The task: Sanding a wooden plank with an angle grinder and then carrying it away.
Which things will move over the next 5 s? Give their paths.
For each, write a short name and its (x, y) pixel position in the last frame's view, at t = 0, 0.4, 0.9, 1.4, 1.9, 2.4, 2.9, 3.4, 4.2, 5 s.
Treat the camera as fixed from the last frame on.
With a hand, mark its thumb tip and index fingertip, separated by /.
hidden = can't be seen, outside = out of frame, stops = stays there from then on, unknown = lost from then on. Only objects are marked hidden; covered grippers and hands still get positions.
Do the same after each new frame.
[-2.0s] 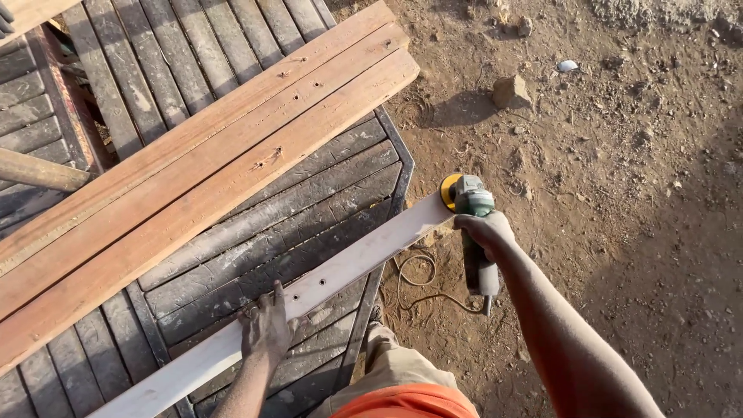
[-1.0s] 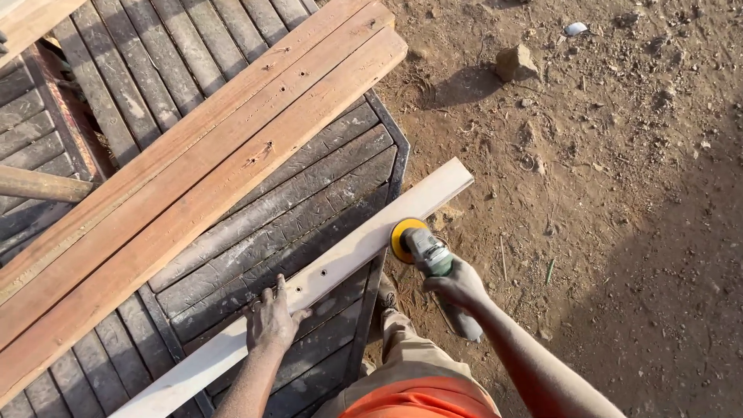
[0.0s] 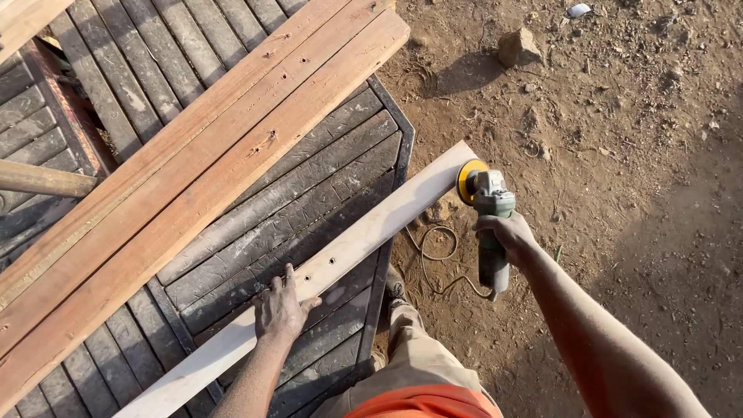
green angle grinder with yellow disc: (492, 216) (387, 303) (364, 310) (322, 332) (261, 376) (355, 264) outside outside outside outside
pale sanded wooden plank: (246, 330) (257, 322) (222, 343) (208, 355) (222, 368) (235, 362) (220, 380) (224, 379) (199, 409) outside
left hand: (320, 299)/(289, 265) (278, 343)/(240, 295) outside/(111, 400) outside/(129, 387) outside/(169, 397) outside/(170, 407) outside outside outside outside
right hand: (471, 231)/(479, 223) (384, 326)/(380, 292) (350, 337)/(357, 314) (307, 354)/(319, 339) (237, 413)/(272, 374) (334, 283)/(355, 276) outside outside outside outside

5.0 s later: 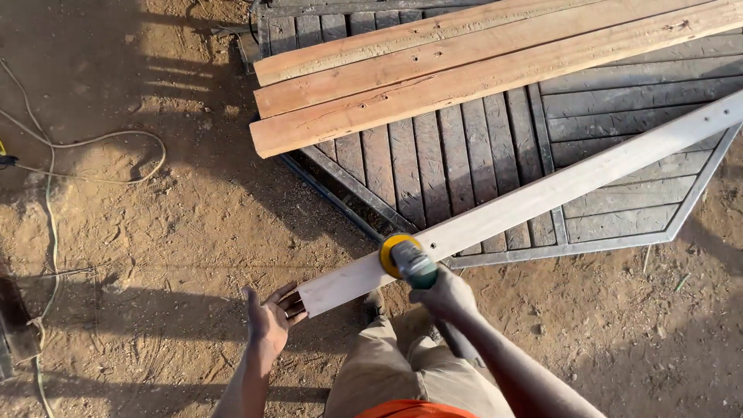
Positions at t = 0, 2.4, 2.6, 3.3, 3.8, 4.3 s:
green angle grinder with yellow disc: (423, 279) (626, 379) (590, 386) outside outside outside
pale sanded wooden plank: (557, 188) hidden (569, 188) (517, 240) (466, 324) (425, 346)
right hand: (413, 300)/(427, 280) (610, 395)/(610, 387) (570, 394)/(575, 390) outside outside outside

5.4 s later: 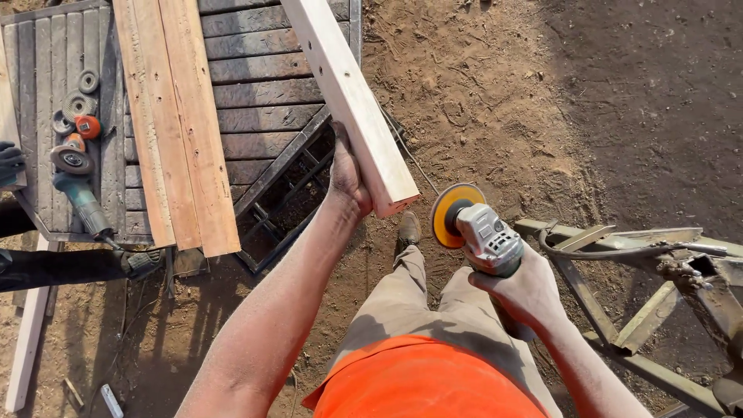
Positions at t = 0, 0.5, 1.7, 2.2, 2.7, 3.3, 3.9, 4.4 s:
green angle grinder with yellow disc: (490, 248) (490, 255) (480, 258) (483, 240) (468, 241) (475, 242) (520, 243) (475, 259)
pale sanded wooden plank: (340, 81) (339, 68) (332, 70) (331, 75) (333, 73) stops
left hand: (348, 113)/(378, 123) (339, 110)/(383, 123) (335, 138)/(386, 130) (335, 126)/(382, 127) (337, 127)/(383, 126) (348, 132)/(395, 122) (373, 139)/(376, 142) (355, 134)/(388, 134)
right hand: (467, 278)/(494, 257) (472, 288)/(491, 257) (479, 294)/(479, 253) (478, 279)/(493, 248) (455, 278)/(474, 250) (469, 277)/(481, 244) (501, 282)/(515, 244) (471, 293)/(481, 257)

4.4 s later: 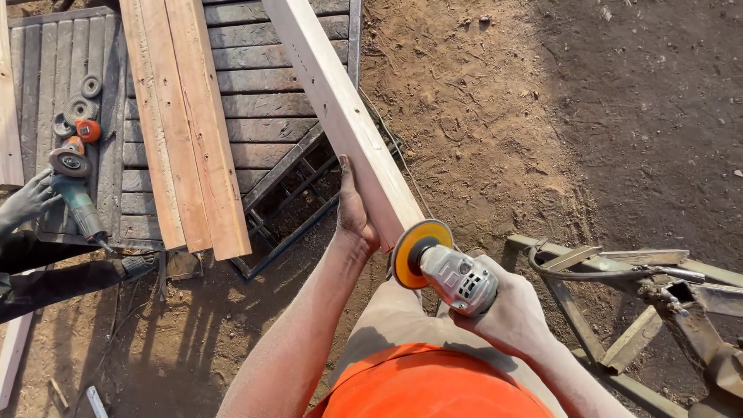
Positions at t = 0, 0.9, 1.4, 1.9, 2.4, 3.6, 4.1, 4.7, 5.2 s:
green angle grinder with yellow disc: (456, 281) (489, 273) (487, 270) (488, 280) (463, 294) (468, 295) (490, 304) (459, 302) (533, 290)
pale sanded wooden plank: (329, 95) (330, 93) (325, 91) (303, 102) (309, 105) (317, 102) (319, 112) (319, 124) (303, 106)
left hand: (342, 157)/(376, 156) (341, 164)/(373, 152) (334, 162)/(380, 163) (341, 189)/(383, 169) (353, 196)/(391, 173) (356, 199)/(394, 172) (341, 194)/(383, 180) (318, 200)/(389, 156) (336, 232)/(366, 212)
right hand: (452, 315)/(463, 279) (476, 308)/(487, 271) (471, 303)/(486, 265) (471, 314)/(478, 278) (458, 330)/(460, 289) (460, 334)/(467, 299) (483, 339)/(489, 297) (459, 311)/(448, 285) (526, 325)/(529, 296)

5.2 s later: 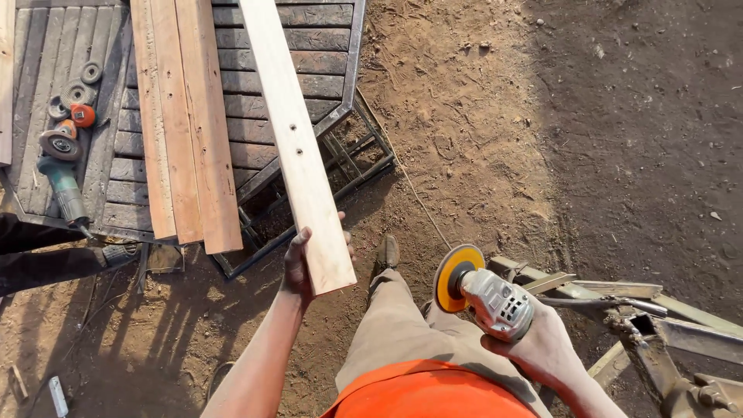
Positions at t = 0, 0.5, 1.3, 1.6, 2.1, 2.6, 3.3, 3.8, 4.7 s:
green angle grinder with yellow disc: (496, 307) (513, 162) outside outside outside outside outside outside outside
pale sanded wooden plank: (288, 110) (266, 73) (236, 35) (236, 35) (236, 35) (236, 35) (236, 35) (284, 67) outside
left hand: (308, 235)/(342, 218) (325, 264)/(322, 271) (320, 17)/(311, 28) outside outside outside outside outside outside
right hand: (485, 340)/(491, 312) (490, 198)/(501, 183) outside outside outside outside outside outside outside

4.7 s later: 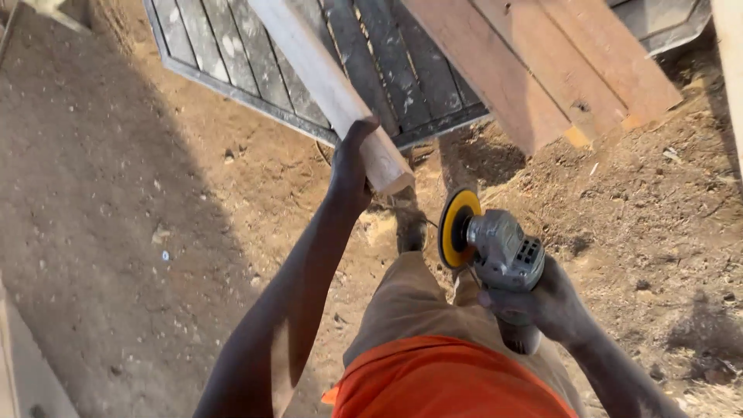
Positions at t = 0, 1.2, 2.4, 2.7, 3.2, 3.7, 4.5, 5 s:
green angle grinder with yellow disc: (503, 262) (467, 237) (481, 245) (444, 247) (455, 254) (470, 244) (469, 253) (427, 249)
pale sanded wooden plank: (322, 77) (323, 80) (316, 56) (312, 57) (302, 55) (299, 53) (328, 55) (325, 61)
left hand: (377, 119)/(367, 127) (355, 93)/(363, 117) (378, 118)/(365, 126) (372, 138)/(347, 147) (357, 148)/(337, 151) (356, 145)/(338, 147) (360, 134)/(366, 137) (368, 139)/(358, 157)
right hand: (478, 307)/(488, 282) (439, 265)/(445, 243) (463, 280)/(480, 253) (430, 275)/(456, 226) (434, 279)/(454, 260) (444, 270)/(463, 249) (447, 283)/(471, 257) (423, 278)/(448, 228)

